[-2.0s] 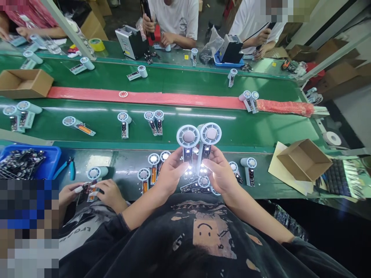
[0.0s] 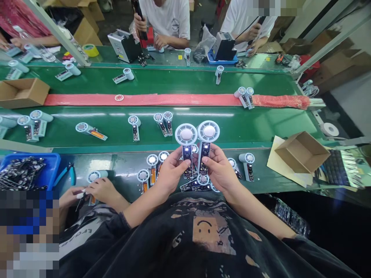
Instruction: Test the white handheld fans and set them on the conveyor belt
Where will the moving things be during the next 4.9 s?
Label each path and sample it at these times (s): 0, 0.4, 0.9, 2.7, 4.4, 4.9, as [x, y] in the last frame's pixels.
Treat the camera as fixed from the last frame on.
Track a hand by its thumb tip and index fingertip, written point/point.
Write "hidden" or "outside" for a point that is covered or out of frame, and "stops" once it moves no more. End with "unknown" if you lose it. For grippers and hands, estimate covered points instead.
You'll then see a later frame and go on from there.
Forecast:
white handheld fan: [186, 141] [186, 142] [185, 143] [154, 206] hidden hidden
white handheld fan: [208, 140] [208, 139] [208, 141] [255, 193] hidden hidden
left hand: [191, 160]/[188, 147] [192, 162]/[188, 147] [192, 161]/[188, 147] [161, 211]/[156, 211] [99, 187]/[91, 191] unknown
right hand: [201, 158]/[204, 145] [203, 159]/[205, 145] [201, 159]/[205, 146] [253, 202]/[250, 199] [87, 173]/[98, 189] [89, 185]/[96, 197]

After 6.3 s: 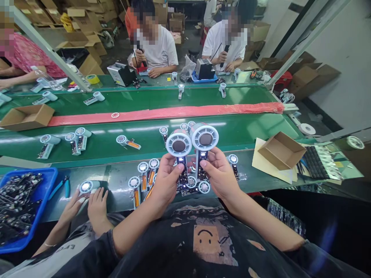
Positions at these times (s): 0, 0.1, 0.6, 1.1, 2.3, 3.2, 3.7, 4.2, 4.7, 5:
white handheld fan: [179, 151] [178, 151] [174, 142] [183, 137] [218, 150] [206, 157] [200, 159] [192, 136] [188, 131] [185, 128]
white handheld fan: [204, 147] [203, 146] [198, 143] [204, 144] [225, 146] [214, 148] [208, 149] [202, 135] [202, 134] [196, 132]
left hand: [185, 163]/[177, 154] [186, 162]/[177, 154] [185, 161]/[179, 153] [190, 161]/[185, 153] [203, 163]/[190, 158] [200, 167]/[186, 166] [197, 169]/[183, 171] [191, 154]/[180, 153] [191, 153]/[183, 149] [189, 157]/[186, 149]
right hand: [201, 160]/[203, 146] [199, 160]/[203, 147] [197, 158]/[202, 149] [203, 160]/[209, 153] [214, 159]/[214, 151] [208, 160]/[205, 153] [203, 162]/[201, 155] [201, 149]/[200, 145] [199, 150]/[203, 146] [186, 161]/[192, 144]

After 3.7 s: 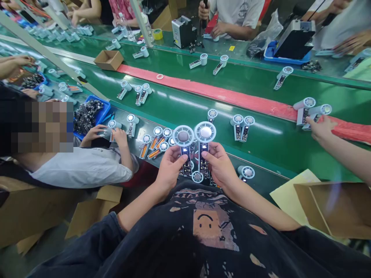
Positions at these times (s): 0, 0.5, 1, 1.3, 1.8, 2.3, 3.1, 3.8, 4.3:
white handheld fan: [184, 144] [188, 116] [189, 110] [190, 106] [219, 90] [224, 93] stops
white handheld fan: [205, 141] [209, 124] [212, 124] [211, 120] [231, 92] stops
white handheld fan: [212, 115] [212, 115] [212, 115] [212, 115] [212, 115] [226, 121] [198, 130] [183, 129] [193, 133]
white handheld fan: [238, 126] [238, 126] [238, 126] [238, 126] [238, 126] [251, 122] [209, 135] [198, 131] [209, 139]
white handheld fan: [248, 127] [248, 127] [248, 127] [248, 127] [248, 127] [248, 127] [248, 127] [250, 160] [233, 168]
left hand: [190, 155]/[179, 149] [193, 139]/[187, 133] [197, 138]/[194, 131] [191, 141]/[198, 133] [174, 145]/[178, 145] [226, 136]/[224, 131] [206, 149]/[200, 145] [195, 150]/[192, 146] [202, 157]/[200, 152]
right hand: [201, 152]/[207, 145] [207, 139]/[212, 136] [207, 140]/[215, 138] [191, 144]/[207, 131] [220, 102]/[229, 98] [246, 142]/[253, 136] [201, 152]/[201, 146] [245, 171]/[246, 174] [205, 154]/[200, 150]

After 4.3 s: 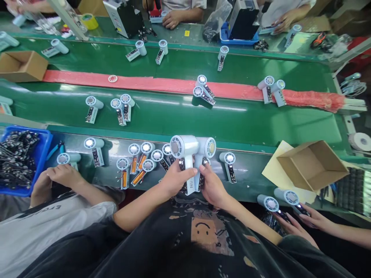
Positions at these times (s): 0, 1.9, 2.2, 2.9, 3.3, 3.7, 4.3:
white handheld fan: [202, 94] [209, 107] [221, 88] [215, 85] stops
white handheld fan: [185, 154] hidden hidden [164, 140] [182, 138] [179, 139] [183, 151]
white handheld fan: [206, 154] hidden hidden [180, 140] [201, 132] [213, 136] [210, 156]
right hand: [201, 164]/[192, 158] [219, 113]/[219, 115] [227, 95]/[224, 99] unknown

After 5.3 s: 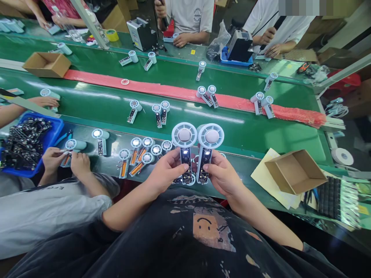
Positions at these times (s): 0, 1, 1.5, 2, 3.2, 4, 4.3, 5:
white handheld fan: [185, 144] [184, 143] [185, 145] [184, 147] [183, 144] [184, 147] [172, 160] [143, 184]
white handheld fan: [209, 144] [208, 144] [209, 143] [209, 145] [206, 141] [208, 144] [200, 158] [210, 194]
left hand: [192, 164]/[192, 151] [191, 162]/[188, 148] [192, 165]/[188, 148] [192, 167]/[188, 149] [191, 164]/[186, 148] [195, 171]/[186, 153] [184, 176]/[177, 166] [143, 190]/[142, 187]
right hand: [199, 166]/[198, 152] [202, 164]/[205, 149] [202, 164]/[205, 149] [201, 165]/[204, 149] [199, 161]/[203, 148] [201, 166]/[204, 151] [198, 175]/[202, 162] [207, 203]/[208, 197]

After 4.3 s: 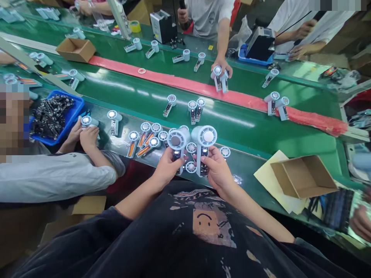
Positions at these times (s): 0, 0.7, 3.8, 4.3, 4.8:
white handheld fan: [177, 143] [147, 167] hidden hidden [97, 133]
white handheld fan: [205, 144] [209, 187] hidden hidden [279, 223]
left hand: [187, 159]/[181, 150] [146, 172]/[146, 170] [115, 126]/[120, 124] unknown
right hand: [200, 158]/[206, 149] [205, 194]/[207, 189] unknown

